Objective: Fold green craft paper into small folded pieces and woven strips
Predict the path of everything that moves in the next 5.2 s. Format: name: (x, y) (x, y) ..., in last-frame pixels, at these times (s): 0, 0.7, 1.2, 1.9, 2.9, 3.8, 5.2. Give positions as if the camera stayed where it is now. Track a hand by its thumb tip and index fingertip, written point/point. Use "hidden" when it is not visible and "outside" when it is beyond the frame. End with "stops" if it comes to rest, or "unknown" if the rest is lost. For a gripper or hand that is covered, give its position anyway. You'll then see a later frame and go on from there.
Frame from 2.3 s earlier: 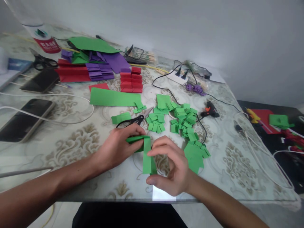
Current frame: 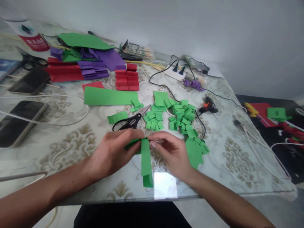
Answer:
creased green paper sheet: (145, 157) (134, 154) (129, 148) (133, 150) (146, 146) (152, 152) (137, 153)
left hand: (138, 140)/(143, 139) (140, 145)/(142, 140) (135, 144)/(137, 137) (142, 145)/(141, 136) (138, 137)/(142, 132) (138, 140)/(146, 134) (146, 135)/(152, 136)
right hand: (149, 144)/(149, 139) (146, 154)/(147, 139) (143, 164)/(147, 138) (144, 158)/(147, 136) (149, 149)/(150, 130) (155, 141)/(152, 135) (157, 150)/(150, 144)

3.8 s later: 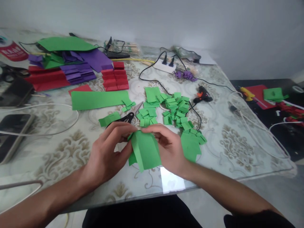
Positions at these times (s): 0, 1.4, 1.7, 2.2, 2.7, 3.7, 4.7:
creased green paper sheet: (144, 150) (129, 153) (133, 153) (132, 148) (131, 151) (128, 153) (131, 144)
left hand: (131, 140)/(137, 132) (137, 134)/(144, 134) (139, 137)/(140, 145) (141, 142)/(140, 145) (141, 143)/(138, 146) (137, 139)/(138, 147) (138, 141)/(139, 143)
right hand: (146, 138)/(143, 133) (150, 148)/(140, 142) (143, 145)/(142, 130) (140, 145)/(140, 141) (142, 146)/(140, 145) (143, 152)/(135, 146) (142, 145)/(140, 142)

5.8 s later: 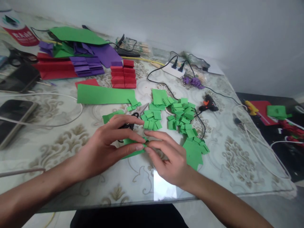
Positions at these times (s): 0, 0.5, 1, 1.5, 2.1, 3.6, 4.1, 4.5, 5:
creased green paper sheet: (133, 146) (129, 146) (131, 147) (131, 146) (137, 151) (141, 154) (140, 154) (140, 152) (140, 150)
left hand: (140, 143)/(144, 142) (139, 143)/(141, 147) (138, 142)/(140, 146) (138, 144)/(141, 145) (140, 138)/(140, 142) (139, 140)/(136, 145) (140, 141)/(136, 143) (138, 140)/(135, 144) (139, 139)/(135, 139)
right hand: (150, 147)/(145, 148) (149, 148)/(144, 148) (149, 148)/(144, 149) (149, 148)/(145, 149) (142, 150)/(144, 142) (145, 143)/(145, 137) (145, 143)/(145, 138) (143, 146)/(144, 138) (142, 146)/(144, 138)

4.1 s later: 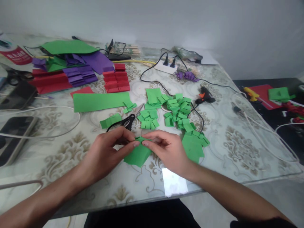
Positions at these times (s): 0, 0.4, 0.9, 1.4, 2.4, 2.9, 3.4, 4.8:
left hand: (137, 142)/(134, 144) (135, 140)/(132, 145) (136, 139)/(132, 140) (137, 139)/(138, 136) (137, 140)/(136, 145) (137, 141)/(137, 147) (137, 143)/(139, 147) (134, 136)/(134, 142)
right hand: (142, 143)/(141, 138) (140, 145)/(141, 138) (140, 146)/(142, 138) (139, 146)/(142, 139) (141, 143)/(141, 143) (141, 144)/(141, 143) (142, 144)/(142, 146) (139, 144)/(152, 150)

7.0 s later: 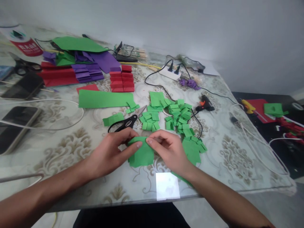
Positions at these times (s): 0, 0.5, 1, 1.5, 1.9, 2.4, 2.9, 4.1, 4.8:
creased green paper sheet: (141, 153) (139, 156) (137, 158) (141, 153) (138, 163) (144, 146) (138, 141) (139, 140) (143, 136)
left hand: (139, 142)/(138, 145) (140, 141)/(139, 145) (138, 141)/(139, 145) (133, 135)/(131, 140) (137, 141)/(137, 146) (140, 143)/(139, 135) (136, 133)/(134, 129) (136, 131)/(132, 133) (129, 131)/(140, 130)
right hand: (145, 140)/(147, 143) (144, 142)/(144, 143) (144, 144)/(143, 146) (146, 139)/(146, 141) (141, 146)/(141, 149) (149, 134)/(149, 138) (146, 135)/(148, 135) (148, 132)/(150, 138) (148, 142)/(151, 130)

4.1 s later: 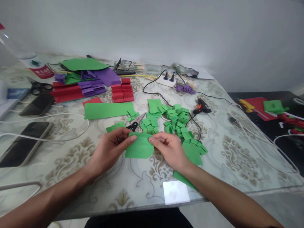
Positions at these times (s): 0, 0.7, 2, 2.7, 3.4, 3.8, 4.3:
creased green paper sheet: (140, 146) (143, 142) (141, 157) stops
left hand: (137, 137)/(133, 140) (130, 137)/(141, 136) (139, 147)/(137, 142) (143, 144)/(140, 141) (140, 142)/(140, 143) (141, 145)/(141, 142) (138, 142)/(141, 142)
right hand: (148, 138)/(150, 143) (149, 146)/(151, 135) (150, 156)/(143, 139) (144, 149)/(144, 142) (147, 145)/(146, 138) (150, 147)/(146, 138) (150, 146)/(147, 139)

